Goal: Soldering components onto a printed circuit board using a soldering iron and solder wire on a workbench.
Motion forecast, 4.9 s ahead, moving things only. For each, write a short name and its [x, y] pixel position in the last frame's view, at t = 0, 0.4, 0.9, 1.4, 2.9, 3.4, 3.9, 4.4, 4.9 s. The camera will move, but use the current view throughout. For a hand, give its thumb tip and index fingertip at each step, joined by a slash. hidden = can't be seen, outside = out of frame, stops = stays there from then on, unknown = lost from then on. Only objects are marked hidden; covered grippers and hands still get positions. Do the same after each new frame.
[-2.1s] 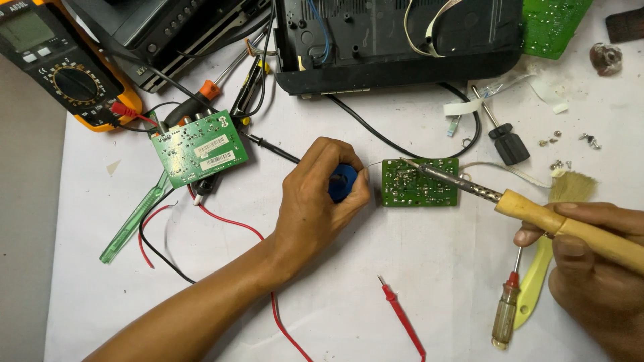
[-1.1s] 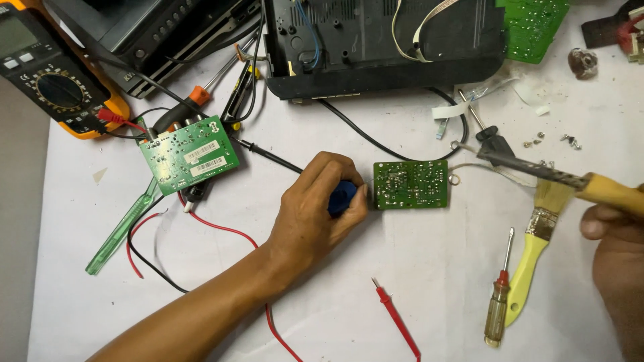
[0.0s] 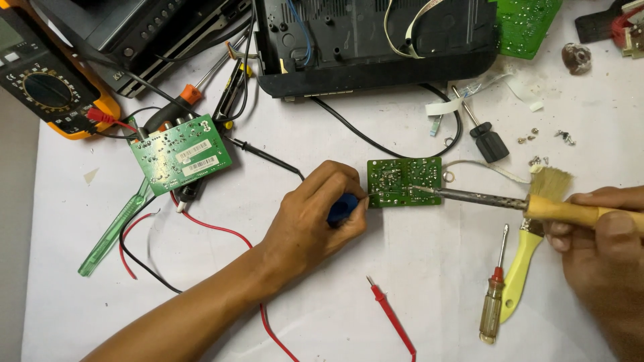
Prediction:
soldering iron with wooden handle: [538, 207] [528, 208] [524, 209] [562, 207] [480, 163] [558, 211] [522, 193] [503, 205] [495, 213]
blue solder wire spool: [342, 208] [343, 208] [343, 208] [347, 214] [350, 221] [317, 204] [319, 205] [323, 206] [324, 205]
small dark green circuit board: [404, 182] [404, 182] [404, 182] [404, 182] [380, 175] [371, 171] stops
left hand: [360, 199]/[357, 196] [356, 199]/[355, 195] [354, 199]/[355, 195] [363, 205]/[362, 201] [366, 209]/[362, 208] [336, 192]/[330, 193] [335, 194]/[331, 193] [338, 197]/[334, 193] [339, 197]/[337, 193]
right hand: [595, 207]/[571, 218] [594, 218]/[558, 247] [592, 212]/[573, 215] [635, 208]/[623, 205] [449, 252]/[441, 225] [619, 227]/[606, 217] [579, 201]/[554, 202] [552, 217]/[541, 202] [540, 229]/[531, 206]

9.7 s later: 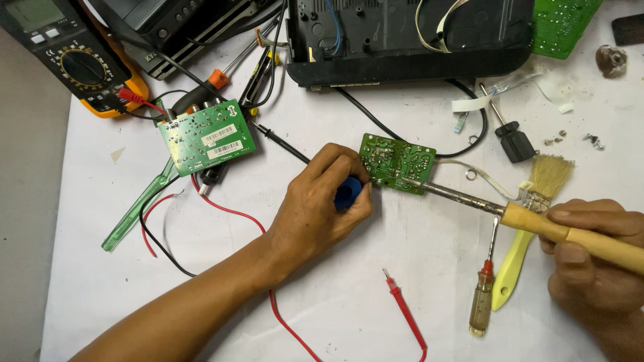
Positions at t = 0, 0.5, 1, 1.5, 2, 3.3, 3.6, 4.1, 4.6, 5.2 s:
soldering iron with wooden handle: [519, 217] [512, 216] [523, 212] [518, 212] [517, 211] [514, 210] [513, 209] [512, 210] [522, 211] [531, 209]
right hand: [566, 240]/[558, 216] [556, 236]/[552, 216] [573, 236]/[562, 212] [569, 238]/[558, 212] [568, 235]/[556, 210] [563, 227]/[553, 208] [561, 229]/[552, 208] [560, 227]/[549, 210] [577, 227]/[566, 213] [602, 221]/[570, 223]

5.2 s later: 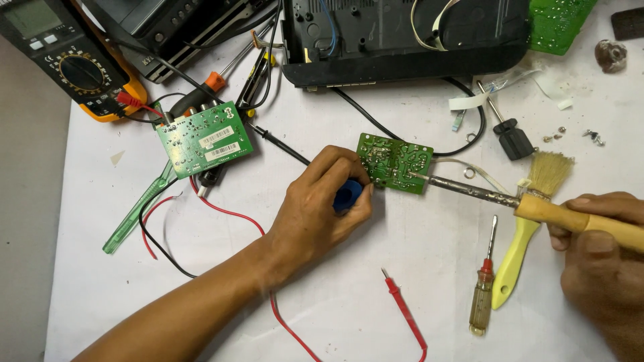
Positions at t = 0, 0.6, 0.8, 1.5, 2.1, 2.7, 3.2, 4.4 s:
soldering iron with wooden handle: [531, 207] [537, 205] [526, 210] [525, 208] [516, 206] stops
right hand: [603, 219]/[571, 220] [605, 219]/[575, 225] [590, 217]/[579, 205] [594, 232]/[559, 252] [580, 211]/[564, 201] [579, 209]/[564, 203] [576, 209]/[563, 202] [583, 214]/[567, 202]

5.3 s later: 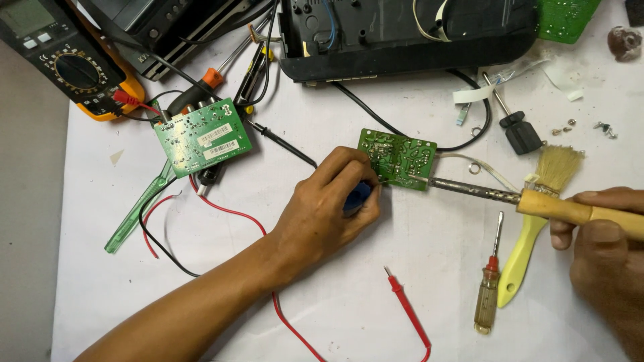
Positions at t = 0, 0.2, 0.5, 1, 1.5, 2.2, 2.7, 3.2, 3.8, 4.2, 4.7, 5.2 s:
soldering iron with wooden handle: [532, 202] [529, 204] [524, 204] [527, 204] [524, 203] [532, 203] [531, 203] [528, 203] [526, 205] [537, 203] [600, 132] [627, 155]
right hand: [607, 220]/[575, 221] [600, 222]/[579, 206] [592, 210]/[568, 208] [599, 213]/[574, 205] [593, 207]/[574, 198] [597, 213]/[580, 204] [604, 221]/[579, 204] [596, 217]/[578, 199] [597, 211]/[576, 197] [616, 215]/[589, 202] outside outside

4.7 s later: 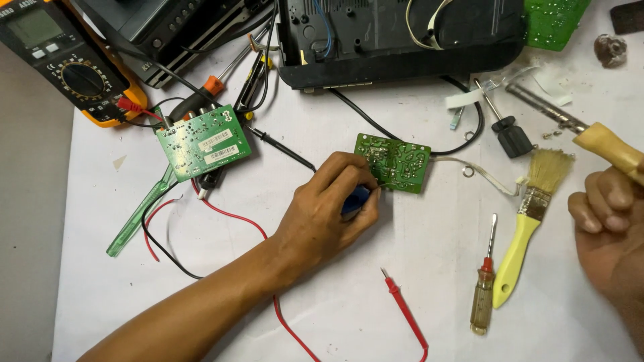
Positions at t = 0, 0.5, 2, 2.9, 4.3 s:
soldering iron with wooden handle: [589, 135] [616, 158] [535, 212] stops
blue solder wire spool: [354, 201] [355, 202] [377, 203] stops
left hand: [375, 188]/[370, 184] [374, 191]/[371, 185] [389, 188]/[387, 188] stops
right hand: outside/[633, 165] outside/[637, 183] [601, 227]/[578, 258] [603, 229]/[578, 258] [597, 230]/[579, 246]

